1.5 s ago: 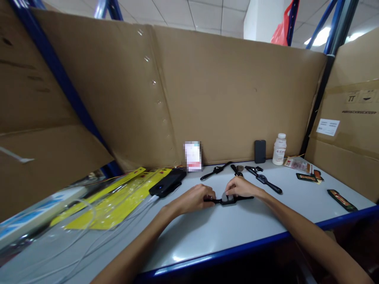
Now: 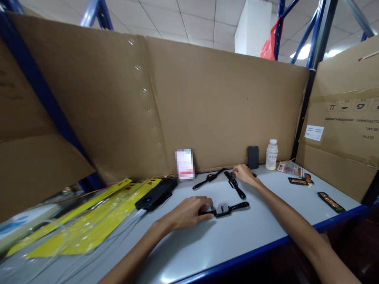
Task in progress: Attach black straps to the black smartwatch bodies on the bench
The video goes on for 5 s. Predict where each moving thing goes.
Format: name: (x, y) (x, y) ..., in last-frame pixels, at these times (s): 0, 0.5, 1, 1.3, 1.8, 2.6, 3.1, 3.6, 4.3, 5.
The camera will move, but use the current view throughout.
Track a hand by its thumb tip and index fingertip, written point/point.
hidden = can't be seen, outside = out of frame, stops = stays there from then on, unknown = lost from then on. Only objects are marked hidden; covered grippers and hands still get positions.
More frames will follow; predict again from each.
small black cap plate: hidden hidden hidden hidden hidden (265, 177) (227, 195) (223, 208) stops
right hand: (237, 173)/(233, 171) (235, 178)/(231, 176) (237, 169)/(233, 167) (253, 171)/(250, 171) (257, 177)/(252, 174) (264, 179)/(261, 175) (228, 195)/(230, 190) (222, 200)/(223, 201) (229, 174)/(229, 172) (233, 176)/(229, 178)

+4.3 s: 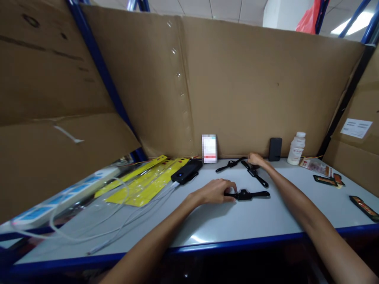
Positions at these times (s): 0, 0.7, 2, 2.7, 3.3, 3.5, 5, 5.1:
right hand: (248, 163)/(248, 162) (253, 166)/(249, 166) (245, 187)/(241, 193) (242, 185)/(243, 187) (245, 187)/(245, 190) (242, 190)/(247, 196) (242, 190)/(244, 194) (241, 189)/(244, 194)

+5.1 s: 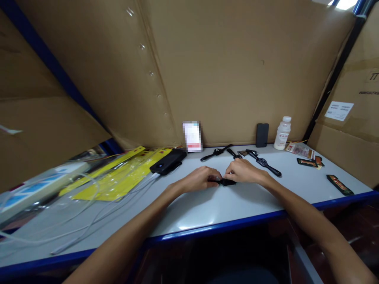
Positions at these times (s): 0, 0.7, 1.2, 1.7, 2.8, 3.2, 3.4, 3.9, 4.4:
black two-handled spokeshave (watch-shaped): (227, 182) (227, 182) (226, 182) (228, 182) (227, 182) (220, 174) (212, 166) (215, 162) (221, 158)
black two-handled spokeshave (watch-shaped): (237, 157) (237, 157) (237, 157) (237, 157) (237, 157) (237, 157) (237, 157) (243, 161) (229, 178)
small black cap plate: (227, 182) (227, 182) (227, 182) (227, 182) (228, 181) (221, 173) (212, 165) (215, 160) (221, 157)
left hand: (216, 185)/(222, 183) (218, 184)/(219, 184) (220, 184)/(219, 185) (220, 184)/(221, 184) (220, 185)/(227, 176) (211, 178)/(215, 174) (205, 171)/(207, 167) (201, 170)/(206, 166) (203, 163)/(207, 159)
right hand: (226, 176)/(229, 180) (229, 178)/(232, 179) (229, 177)/(230, 179) (232, 176)/(232, 178) (241, 159)/(240, 159) (258, 149)/(256, 151) (254, 152)/(254, 153) (248, 167)/(247, 164) (239, 180)/(236, 178)

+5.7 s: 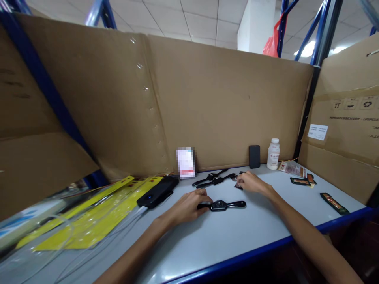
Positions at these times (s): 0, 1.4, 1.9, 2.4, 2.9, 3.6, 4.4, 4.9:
slotted silver metal blade: (239, 184) (237, 189) (229, 190) (220, 202) stops
left hand: (206, 208)/(212, 204) (199, 214)/(211, 209) (200, 212)/(214, 209) stops
right hand: (242, 183)/(237, 186) (239, 195)/(235, 185) (230, 189)/(228, 188) (220, 200)/(218, 202) (226, 185)/(223, 187) (245, 178)/(242, 173) (255, 166)/(254, 163) (258, 169)/(255, 167)

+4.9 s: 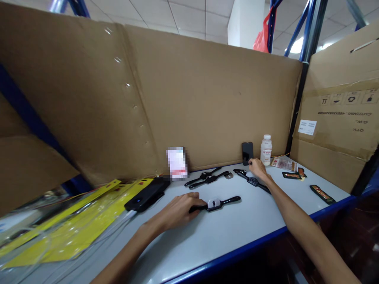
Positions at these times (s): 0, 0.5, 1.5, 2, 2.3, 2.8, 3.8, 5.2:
small black cap plate: hidden hidden hidden hidden hidden hidden (249, 163) (216, 200)
right hand: (252, 166)/(248, 163) (252, 166)/(248, 164) (247, 172)/(246, 172) (245, 185)/(242, 182) (249, 167)/(246, 168) (243, 169)/(242, 165) (249, 164)/(246, 165) (215, 202)/(211, 200)

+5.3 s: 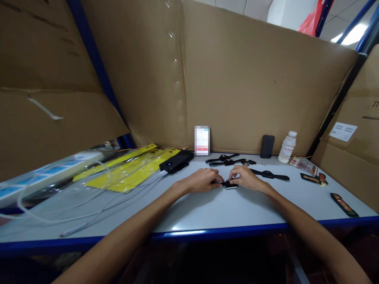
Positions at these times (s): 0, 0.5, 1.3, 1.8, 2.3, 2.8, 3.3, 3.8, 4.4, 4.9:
right hand: (230, 183)/(228, 182) (230, 180)/(228, 181) (230, 179)/(233, 180) (233, 177)/(234, 182) (233, 179)/(228, 180) (229, 181)/(229, 181) (229, 179)/(232, 183) (229, 174)/(234, 183) (229, 174)/(236, 186) (228, 170)/(235, 183)

